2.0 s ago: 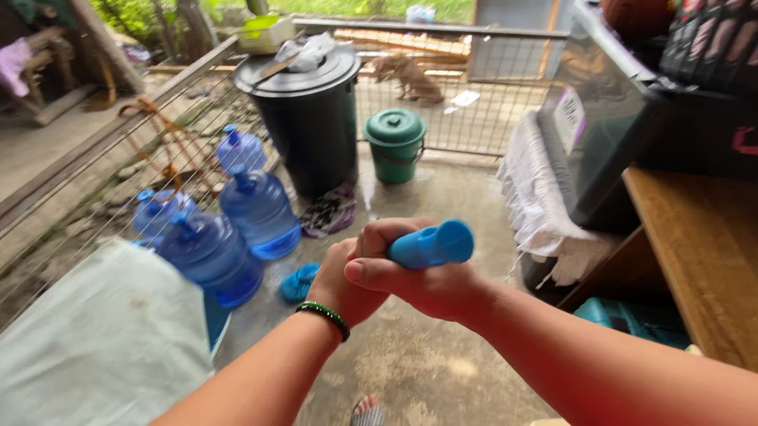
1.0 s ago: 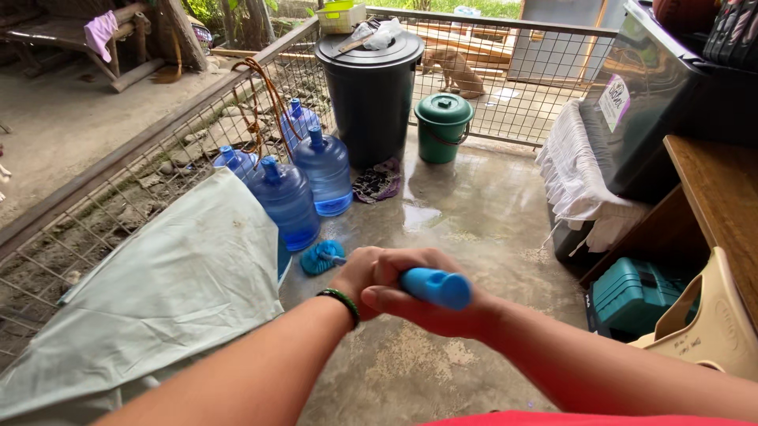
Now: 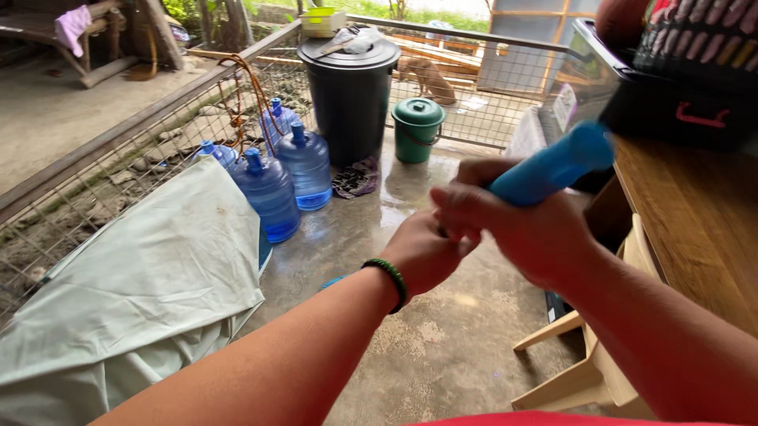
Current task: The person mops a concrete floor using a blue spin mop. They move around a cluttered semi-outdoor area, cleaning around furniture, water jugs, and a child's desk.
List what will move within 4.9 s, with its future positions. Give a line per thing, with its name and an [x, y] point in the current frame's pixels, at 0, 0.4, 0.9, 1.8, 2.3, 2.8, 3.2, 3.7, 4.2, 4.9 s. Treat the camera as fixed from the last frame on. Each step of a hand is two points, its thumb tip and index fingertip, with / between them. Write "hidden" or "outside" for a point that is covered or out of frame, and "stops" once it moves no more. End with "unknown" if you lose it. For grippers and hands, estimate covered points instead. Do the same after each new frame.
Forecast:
blue spin mop: [521, 185] [485, 286] [495, 186] [430, 132] [463, 123] [501, 111] [518, 143] [519, 143] [520, 162] [547, 164]
left hand: [471, 243]/[471, 244] [475, 278]/[475, 264] [477, 215]/[479, 213] [433, 150]/[439, 144] [459, 158]/[466, 148] [493, 146]/[499, 140] [515, 173]/[523, 170] [520, 170]/[530, 164] [527, 182]/[536, 177] [521, 200]/[536, 189]
right hand: [441, 199]/[455, 225] [453, 282]/[465, 293] [463, 168]/[460, 153] [410, 112]/[406, 110] [436, 97]/[431, 89] [470, 91]/[463, 83] [494, 110]/[485, 104] [499, 111]/[491, 108] [498, 124]/[490, 119] [492, 150]/[487, 145]

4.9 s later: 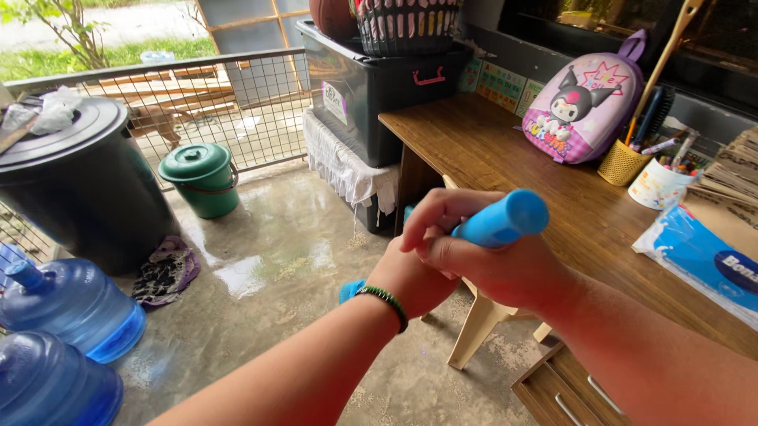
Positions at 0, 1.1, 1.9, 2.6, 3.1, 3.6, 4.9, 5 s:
blue spin mop: [483, 227] outside outside outside outside outside hidden hidden
left hand: [460, 265]/[463, 242] outside outside outside outside outside unknown
right hand: [432, 257]/[421, 253] outside unknown

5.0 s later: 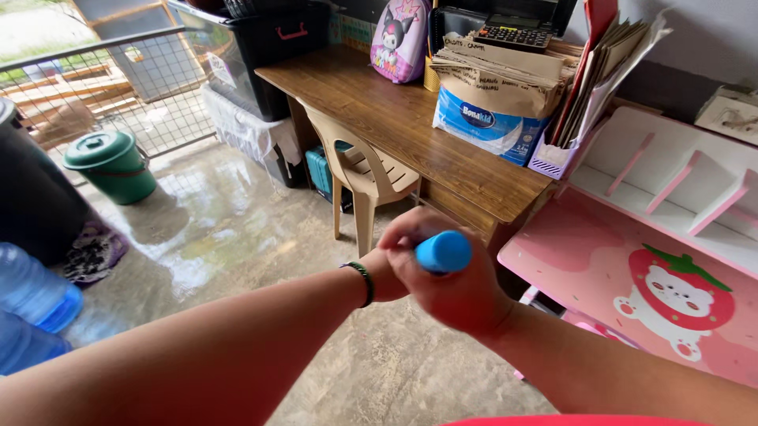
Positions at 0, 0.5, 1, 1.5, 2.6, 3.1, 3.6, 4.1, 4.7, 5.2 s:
blue spin mop: [436, 253] [377, 226] [277, 264] [256, 209] [274, 223] [324, 184] [339, 189] [364, 179] [425, 185] [439, 196]
left hand: [438, 251]/[442, 234] [395, 245]/[400, 226] [340, 238]/[346, 211] [316, 233]/[323, 210] [328, 234]/[334, 223] [342, 217]/[342, 199] [330, 228]/[331, 219] [341, 218]/[346, 214] [385, 250]/[386, 247] [395, 266]/[396, 265]
right hand: [401, 248]/[394, 244] [327, 242]/[318, 237] [236, 307]/[219, 311] [203, 242]/[193, 239] [230, 257]/[223, 263] [277, 187]/[272, 182] [316, 182]/[317, 180] [346, 172]/[352, 167] [408, 188]/[406, 186] [416, 193]/[417, 197]

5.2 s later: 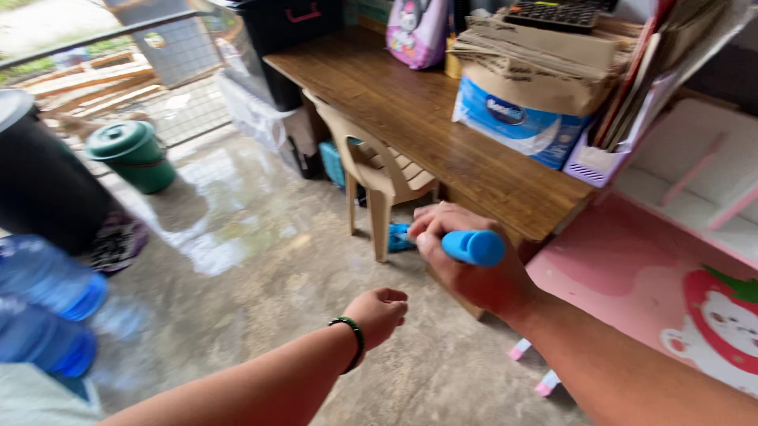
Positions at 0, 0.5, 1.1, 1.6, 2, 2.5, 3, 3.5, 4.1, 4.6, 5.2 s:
blue spin mop: [457, 245] [479, 272] outside outside outside outside outside outside outside outside outside
left hand: [403, 307]/[406, 300] [383, 375]/[385, 365] outside/[486, 402] outside/[341, 414] outside outside outside/[296, 397] outside/[340, 409] outside outside outside
right hand: [426, 240]/[428, 244] [487, 297]/[481, 278] outside outside outside outside outside outside outside outside unknown

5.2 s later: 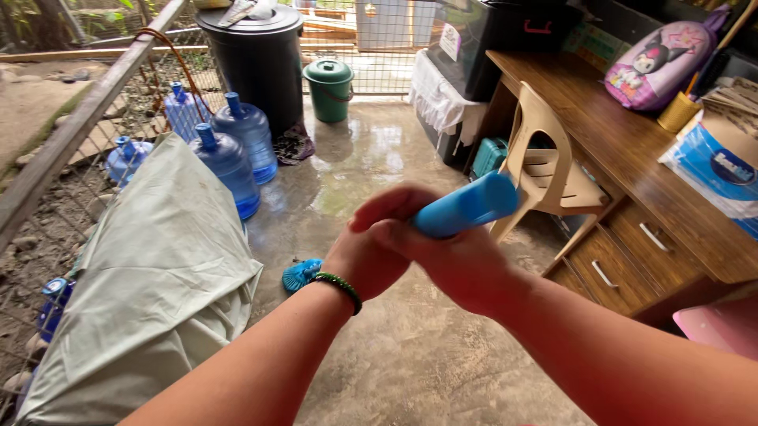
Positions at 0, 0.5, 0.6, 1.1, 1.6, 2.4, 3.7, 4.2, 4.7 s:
blue spin mop: [441, 218] [378, 260] [374, 260] outside outside outside hidden hidden hidden
left hand: [409, 238]/[420, 231] [350, 268]/[357, 251] [353, 276]/[350, 276] outside/[407, 411] outside outside unknown
right hand: [382, 236]/[369, 223] [298, 286]/[286, 244] [292, 284]/[286, 261] outside outside unknown

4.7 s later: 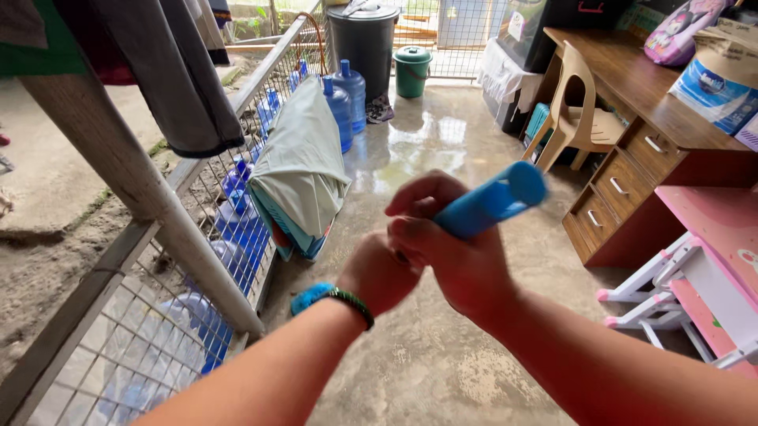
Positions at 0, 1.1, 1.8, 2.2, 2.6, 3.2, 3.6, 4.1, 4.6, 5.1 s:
blue spin mop: [464, 215] [639, 240] [620, 255] [537, 232] [560, 109] [530, 128] [511, 161] [541, 116] [585, 110] [619, 138]
left hand: [422, 250]/[419, 253] [570, 307]/[557, 311] [580, 287]/[576, 281] [518, 242]/[517, 236] [528, 149]/[528, 148] [511, 160]/[506, 138] [491, 187]/[503, 157] [535, 142]/[537, 143] [530, 179]/[535, 145] [528, 186]/[535, 158]
right hand: [404, 224]/[402, 208] [597, 288]/[570, 281] [608, 270]/[591, 267] [529, 216]/[516, 208] [527, 90]/[527, 80] [508, 110]/[504, 104] [495, 139]/[490, 133] [522, 90]/[520, 84] [566, 103]/[562, 97] [599, 133]/[592, 128]

